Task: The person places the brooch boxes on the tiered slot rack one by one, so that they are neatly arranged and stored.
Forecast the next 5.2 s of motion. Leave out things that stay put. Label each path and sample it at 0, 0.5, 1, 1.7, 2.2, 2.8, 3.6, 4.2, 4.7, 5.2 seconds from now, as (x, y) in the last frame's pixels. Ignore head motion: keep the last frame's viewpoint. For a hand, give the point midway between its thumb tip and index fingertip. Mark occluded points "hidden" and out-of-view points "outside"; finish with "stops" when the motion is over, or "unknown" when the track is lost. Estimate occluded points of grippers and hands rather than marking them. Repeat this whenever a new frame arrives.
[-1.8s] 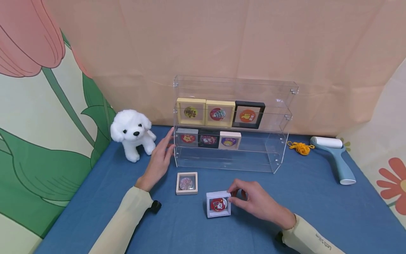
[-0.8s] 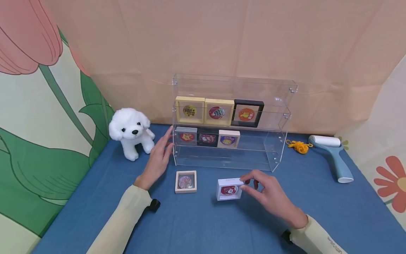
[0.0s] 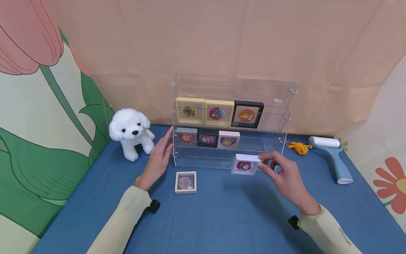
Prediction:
lavender brooch box with red badge: (246, 164) (250, 150) (254, 136) (254, 129) (252, 130) (251, 137) (249, 141) stops
right hand: (257, 163) (262, 148) (265, 134) (265, 125) (261, 125) (259, 133) (257, 137) (264, 132) (277, 131) (274, 141)

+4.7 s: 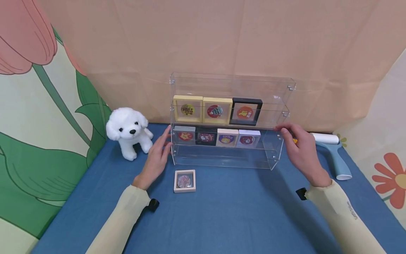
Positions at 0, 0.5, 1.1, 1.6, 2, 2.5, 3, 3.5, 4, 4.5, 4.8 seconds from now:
right hand: (276, 128) (273, 138) (260, 156) (244, 168) (230, 175) (214, 181) (203, 183) (195, 179) (190, 179) stops

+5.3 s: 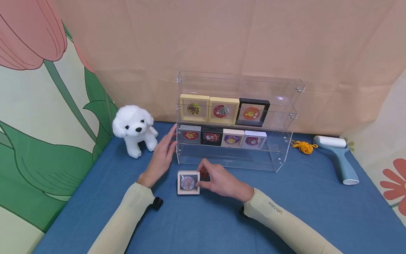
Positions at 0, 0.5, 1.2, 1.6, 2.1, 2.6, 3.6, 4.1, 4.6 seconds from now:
cream brooch box with pink-blue badge: (188, 183) (188, 184) (193, 172) (196, 161) (193, 152) (192, 149) (189, 149) (189, 154) (189, 156)
right hand: (194, 179) (194, 179) (199, 168) (203, 158) (200, 150) (199, 147) (194, 148) (193, 153) (194, 154)

